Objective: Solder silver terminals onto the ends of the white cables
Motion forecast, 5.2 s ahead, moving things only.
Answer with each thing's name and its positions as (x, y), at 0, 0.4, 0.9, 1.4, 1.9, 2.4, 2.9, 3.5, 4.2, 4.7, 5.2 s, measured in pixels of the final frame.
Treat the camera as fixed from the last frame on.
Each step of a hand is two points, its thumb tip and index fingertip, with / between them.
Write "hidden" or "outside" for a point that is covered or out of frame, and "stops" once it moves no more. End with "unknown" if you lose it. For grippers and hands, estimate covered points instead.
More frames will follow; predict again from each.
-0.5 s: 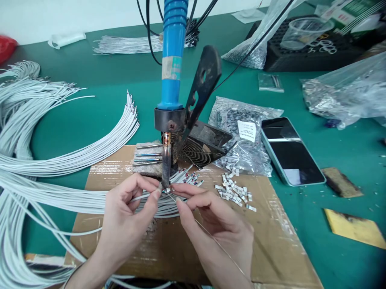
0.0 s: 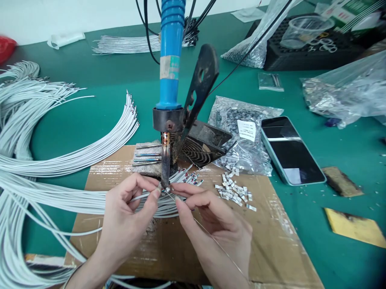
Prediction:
thin solder wire: (213, 238) (211, 237) (212, 237) (212, 236) (211, 236) (209, 237) (208, 236) (207, 234) (278, 278) outside outside
white cable: (84, 234) (84, 234) (85, 233) (83, 234) (81, 235) (86, 235) (85, 237) (85, 233) (87, 257) (94, 259) (94, 259)
small silver terminal: (167, 190) (167, 191) (167, 191) (167, 190) (168, 192) (168, 192) (167, 191) (168, 191) (190, 251) (189, 232) (189, 232)
left hand: (159, 188)/(157, 196) (157, 187)/(156, 196) (158, 189)/(157, 198) (158, 188)/(156, 198) (158, 189)/(157, 199) (159, 191)/(157, 200) (160, 191)/(157, 199) (159, 190)/(156, 195) (151, 251)/(161, 257) (116, 219)/(126, 218) outside
right hand: (178, 199)/(181, 214) (178, 199)/(181, 214) (177, 199)/(180, 214) (178, 198)/(181, 214) (177, 197)/(178, 211) (176, 201)/(176, 214) (175, 200)/(177, 213) (175, 199)/(177, 212) (382, 229)/(299, 213) (319, 225)/(249, 207) (268, 230)/(234, 227)

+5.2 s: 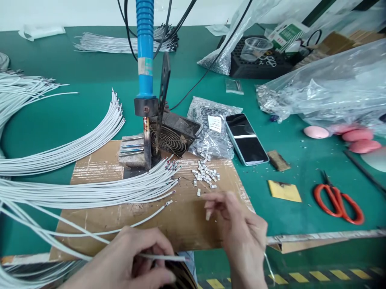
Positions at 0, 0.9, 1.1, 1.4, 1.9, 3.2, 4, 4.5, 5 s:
thin solder wire: (266, 258) (209, 213) (203, 226) (206, 228) (212, 233) (199, 237) (212, 216) (197, 217) (197, 217)
small silver terminal: hidden (182, 202) (170, 211) (170, 215) (170, 219) (165, 213) (156, 207) (159, 205) (158, 204)
left hand: (175, 257)/(171, 262) (169, 215)/(165, 231) (166, 215)/(162, 231) (167, 216)/(165, 231) (166, 217)/(164, 236) (172, 222)/(161, 226) (159, 205)/(151, 208) stops
right hand: (226, 195)/(205, 199) (181, 202)/(179, 211) (172, 210)/(165, 210) (169, 215)/(166, 214) (171, 217)/(167, 224) (170, 211)/(175, 231) (178, 199)/(182, 203) (161, 200)/(160, 204) (160, 201)/(158, 201)

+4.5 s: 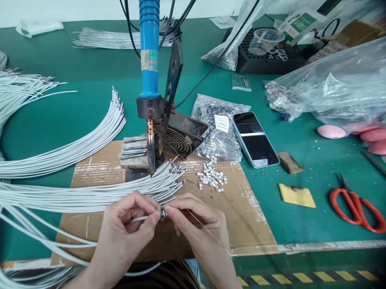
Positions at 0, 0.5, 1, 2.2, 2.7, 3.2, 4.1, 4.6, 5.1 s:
thin solder wire: (205, 228) (205, 227) (188, 204) (192, 213) (193, 208) stops
white cable: (78, 238) (79, 238) (79, 238) (75, 233) (74, 232) (74, 231) (72, 232) stops
small silver terminal: (163, 213) (162, 212) (163, 204) (156, 182) stops
left hand: (163, 214)/(156, 221) (162, 212)/(155, 219) (159, 202)/(155, 209) (148, 179)/(146, 188) (147, 175)/(145, 182) stops
right hand: (166, 207)/(164, 212) (164, 208)/(162, 209) (191, 196)/(175, 185) (170, 189)/(173, 203) (169, 183)/(173, 197) (169, 183)/(174, 198) (168, 183)/(172, 198) stops

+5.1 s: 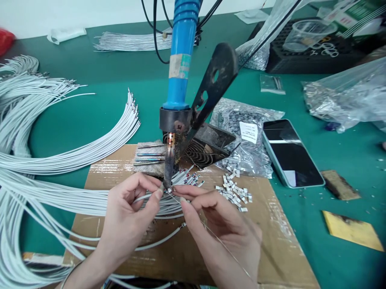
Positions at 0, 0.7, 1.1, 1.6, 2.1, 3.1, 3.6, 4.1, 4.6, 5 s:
thin solder wire: (217, 238) (216, 238) (215, 237) (214, 237) (214, 237) (286, 226) (281, 242) (276, 258) (274, 257) (278, 273)
white cable: (81, 246) (82, 248) (80, 249) (85, 247) (83, 250) (75, 287) (91, 273) stops
pair of white cables: hidden hidden hidden hidden hidden hidden hidden hidden (120, 243) (98, 253)
small silver terminal: (169, 190) (169, 191) (170, 192) (171, 192) (171, 192) (183, 233) (206, 281) stops
small silver terminal: hidden hidden hidden hidden hidden hidden hidden (230, 207) (218, 217) (206, 228)
left hand: (161, 188)/(159, 197) (162, 190)/(159, 197) (164, 191)/(161, 199) (162, 191)/(161, 199) (163, 190)/(162, 198) (172, 225)/(171, 239) (116, 224)/(117, 216) (111, 222)/(117, 215) (124, 257)/(128, 234) (198, 252)/(186, 264)
right hand: (183, 200)/(187, 215) (182, 199)/(186, 216) (182, 200)/(186, 214) (180, 200)/(183, 215) (179, 199)/(181, 210) (345, 219)/(284, 199) (289, 219)/(243, 206) (231, 209)/(229, 206) (234, 209)/(234, 209) (226, 224)/(223, 227)

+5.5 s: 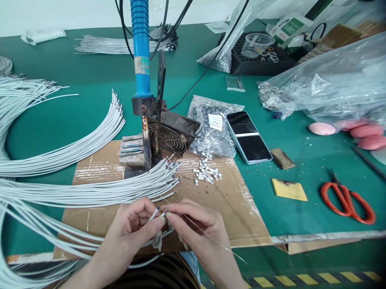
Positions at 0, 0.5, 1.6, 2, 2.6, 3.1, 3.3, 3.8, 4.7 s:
thin solder wire: (206, 234) hidden (206, 234) (205, 233) (202, 224) (189, 235) (189, 235) (205, 237) (208, 233)
small silver terminal: (166, 213) (183, 213) (171, 229) (171, 231) (174, 232) (172, 229) (170, 229) (168, 226) (168, 225)
left hand: (167, 213)/(155, 227) (165, 217)/(163, 232) (163, 217)/(161, 236) (161, 216)/(160, 236) (161, 223)/(166, 235) (160, 215)/(161, 230) (165, 211)/(159, 225) (158, 213)/(158, 221) (164, 216)/(159, 223)
right hand: (165, 214)/(160, 211) (186, 202)/(185, 215) (168, 217)/(166, 221) (166, 217)/(166, 224) (164, 218)/(170, 228) (172, 221)/(165, 224) (173, 221)/(163, 219) (166, 216)/(161, 215) (168, 215)/(160, 217)

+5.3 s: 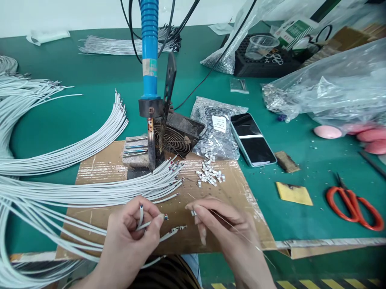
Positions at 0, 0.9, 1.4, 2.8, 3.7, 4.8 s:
thin solder wire: (229, 226) (207, 228) (206, 229) (205, 223) (192, 212) (190, 204)
pair of white cables: (90, 229) (92, 226) (92, 226) (95, 224) (83, 222) (90, 210)
small silver terminal: (194, 213) (171, 215) (170, 214) (168, 209) (152, 182) (155, 174)
left hand: (166, 216)/(158, 223) (168, 211)/(159, 216) (167, 211)/(157, 217) (167, 209)/(163, 215) (149, 184)/(144, 189) (151, 177)/(149, 179)
right hand: (191, 206)/(185, 207) (171, 211)/(167, 210) (171, 213)/(166, 213) (170, 204)/(166, 203) (178, 187)/(177, 204) (171, 183)/(173, 194)

